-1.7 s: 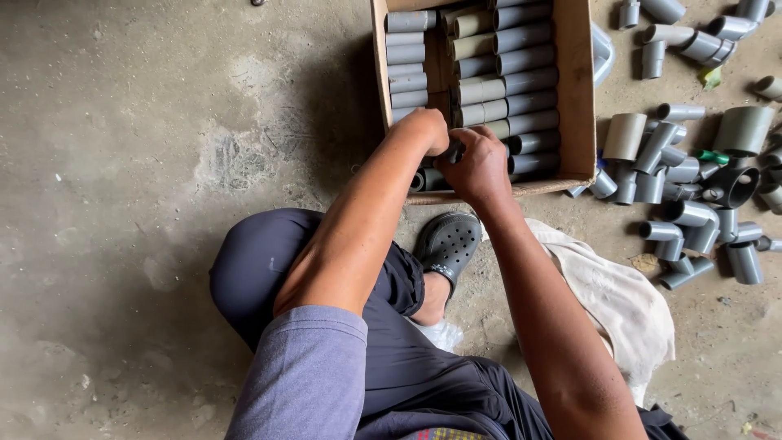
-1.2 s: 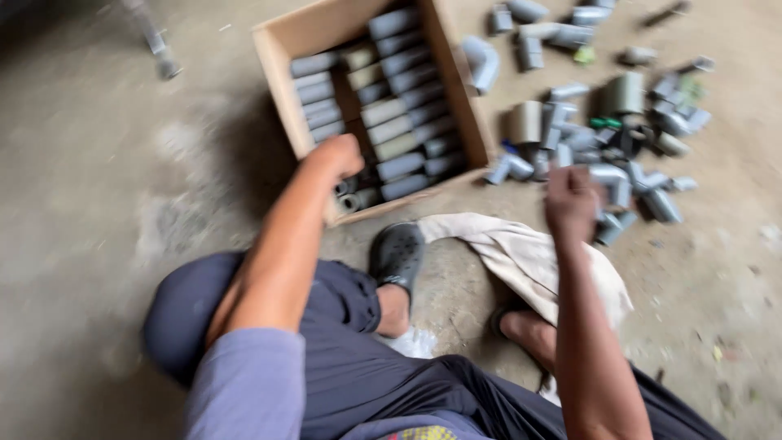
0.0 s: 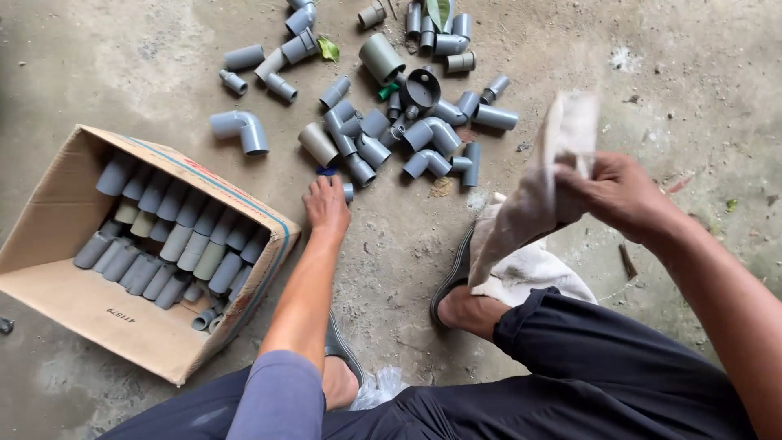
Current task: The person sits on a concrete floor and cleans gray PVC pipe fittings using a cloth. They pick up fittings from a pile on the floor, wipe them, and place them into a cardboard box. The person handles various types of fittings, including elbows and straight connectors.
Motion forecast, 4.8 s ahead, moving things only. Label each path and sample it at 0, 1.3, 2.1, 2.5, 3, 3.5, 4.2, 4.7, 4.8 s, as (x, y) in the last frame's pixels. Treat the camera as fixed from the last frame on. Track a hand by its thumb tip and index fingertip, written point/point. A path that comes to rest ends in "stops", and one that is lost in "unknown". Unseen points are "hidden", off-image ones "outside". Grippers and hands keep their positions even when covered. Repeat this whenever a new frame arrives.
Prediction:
off-white cloth: (534, 208) (632, 295) (580, 160) (603, 150) (618, 295) (677, 392) outside outside outside
blue-gray straight PVC connector: (346, 192) (396, 224) hidden hidden hidden (407, 273) (421, 211) (452, 211) (457, 211)
gray threaded PVC adapter: (374, 123) (374, 123) (391, 104) (398, 126) (411, 172) (448, 297) (458, 212) (463, 196) (488, 205)
left hand: (340, 205)/(335, 184) (402, 229)/(391, 224) (388, 107)/(385, 102) (390, 121)/(380, 110) (517, 161)/(515, 162) (459, 276)/(457, 227) (461, 208)/(447, 161) (446, 197)/(466, 161) (462, 208)/(486, 148)
right hand: (557, 171)/(547, 184) (636, 174)/(649, 165) (623, 176)/(637, 171) (631, 163)/(619, 152) (526, 152)/(519, 139) outside (512, 209)/(487, 178) (558, 184)/(538, 155) (554, 209)/(549, 139)

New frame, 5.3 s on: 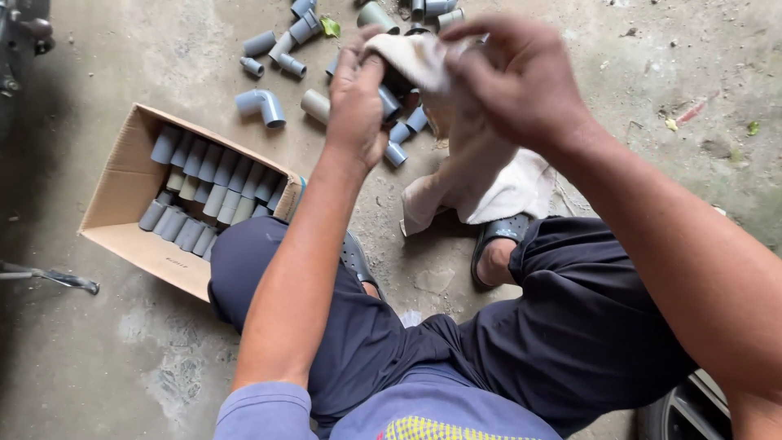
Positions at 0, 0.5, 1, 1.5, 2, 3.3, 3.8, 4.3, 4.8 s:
off-white cloth: (470, 153) (426, 139) (425, 195) (426, 172) (446, 169) (450, 190) (470, 190) (426, 195) (451, 190)
blue-gray straight PVC connector: (385, 100) (349, 83) (337, 71) (362, 85) (391, 106) (361, 185) (389, 201) (100, 206) (181, 243)
gray threaded PVC adapter: (391, 67) (355, 54) (334, 38) (357, 47) (410, 61) (397, 173) (409, 190) (114, 193) (198, 234)
left hand: (381, 50)/(378, 29) (323, 35)/(337, 32) (294, 28)/(315, 24) (336, 26)/(345, 11) (381, 44)/(389, 21) (384, 172)/(385, 168) (417, 202)/(408, 183) (128, 202)/(113, 191) (243, 264)/(246, 262)
right hand: (452, 55)/(442, 38) (433, 82)/(396, 42) (390, 122)/(349, 78) (414, 105)/(374, 53) (402, 77)/(402, 42) (447, 172)/(444, 144) (423, 191)/(418, 170) (450, 182)/(449, 170) (503, 187)/(509, 173)

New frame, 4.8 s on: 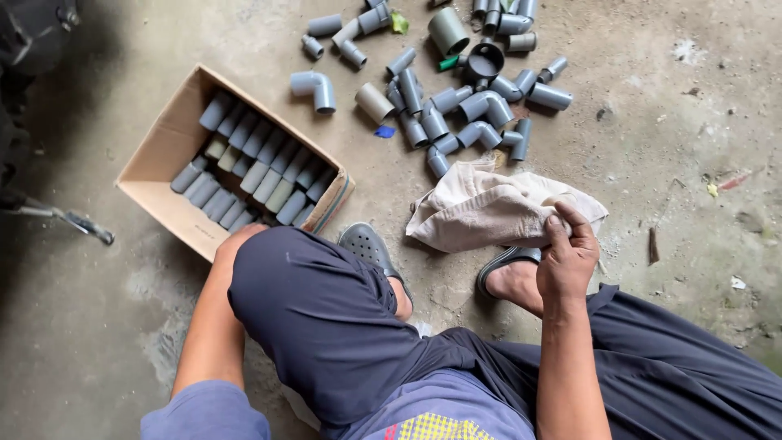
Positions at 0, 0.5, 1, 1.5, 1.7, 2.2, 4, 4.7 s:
off-white cloth: (501, 210) (507, 203) (512, 185) (512, 188) (512, 182) (553, 219) hidden (524, 202)
blue-gray straight PVC connector: (225, 211) (257, 239) (257, 239) (257, 239) (257, 239) hidden hidden hidden
gray threaded PVC adapter: (243, 204) (280, 237) (280, 237) (280, 237) (280, 237) hidden hidden hidden
gray straight PVC reducer: (401, 61) (401, 61) (401, 61) (411, 67) (439, 102) hidden (216, 192) hidden
left hand: (270, 240)/(272, 238) (306, 73)/(307, 64) (410, 73)/(381, 64) (411, 76)/(400, 68) (428, 106)/(432, 101) (454, 143)/(461, 160) (226, 204)/(218, 194) (233, 197)/(225, 186)
right hand: (555, 218)/(565, 205) (559, 202)/(571, 190) (542, 192)/(551, 182) (528, 189)/(533, 173) (538, 180)/(546, 160) (496, 176)/(487, 155) unknown

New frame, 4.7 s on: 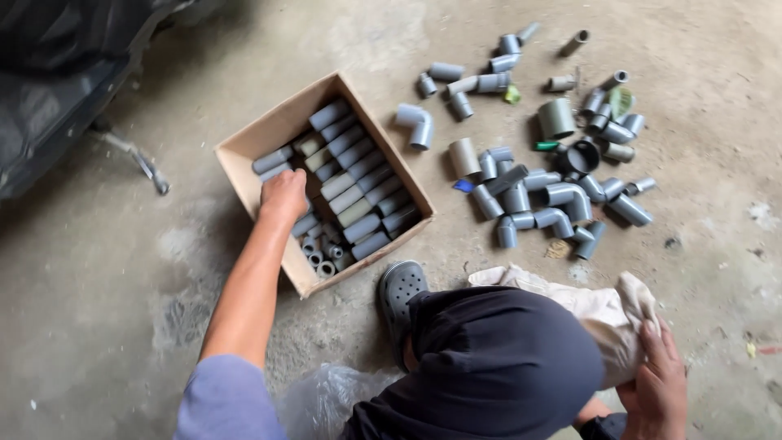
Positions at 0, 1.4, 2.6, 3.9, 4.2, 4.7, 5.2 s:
off-white cloth: (599, 312) (600, 283) (645, 386) (468, 271) (423, 268) (553, 252) (602, 279)
small gray PVC connector: hidden (589, 148) hidden (367, 192) (314, 235) (330, 225) hidden
left hand: (304, 195)/(300, 182) (602, 152)/(595, 133) (568, 256)/(582, 262) (380, 204)/(382, 182) (319, 250)/(322, 236) (312, 236)/(328, 236) (322, 243)/(325, 238)
right hand: (647, 321)/(643, 305) (624, 247)/(627, 230) (602, 298)/(608, 278) (463, 225)/(456, 200) (394, 247)/(377, 233) (645, 256)/(629, 232) (714, 295)/(709, 267)

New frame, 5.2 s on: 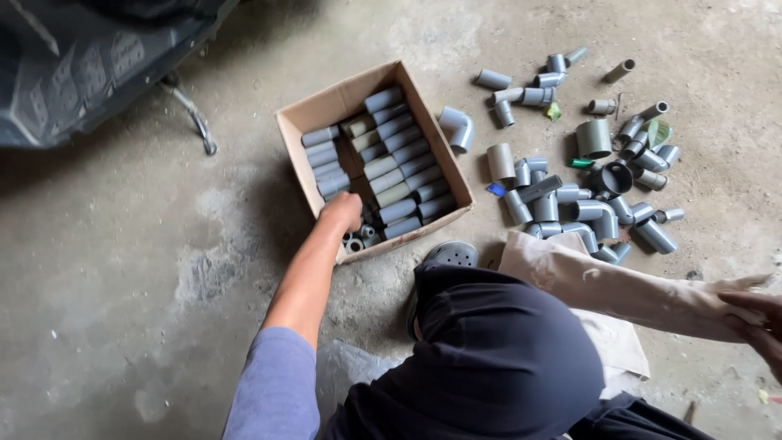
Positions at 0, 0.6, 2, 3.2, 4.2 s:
off-white cloth: (617, 293) (607, 308) (642, 244) (607, 297) (603, 287)
slim gray PVC connector: (629, 128) (629, 128) (617, 125) (594, 222) (621, 221)
left hand: (352, 220)/(354, 217) (350, 231)/(354, 216) (608, 145)/(618, 123) (597, 221)/(592, 216) (622, 233)/(615, 213)
right hand: (729, 319)/(727, 291) (717, 322)/(709, 299) (722, 283)/(709, 262) (598, 247)/(602, 228) (628, 258)/(641, 232)

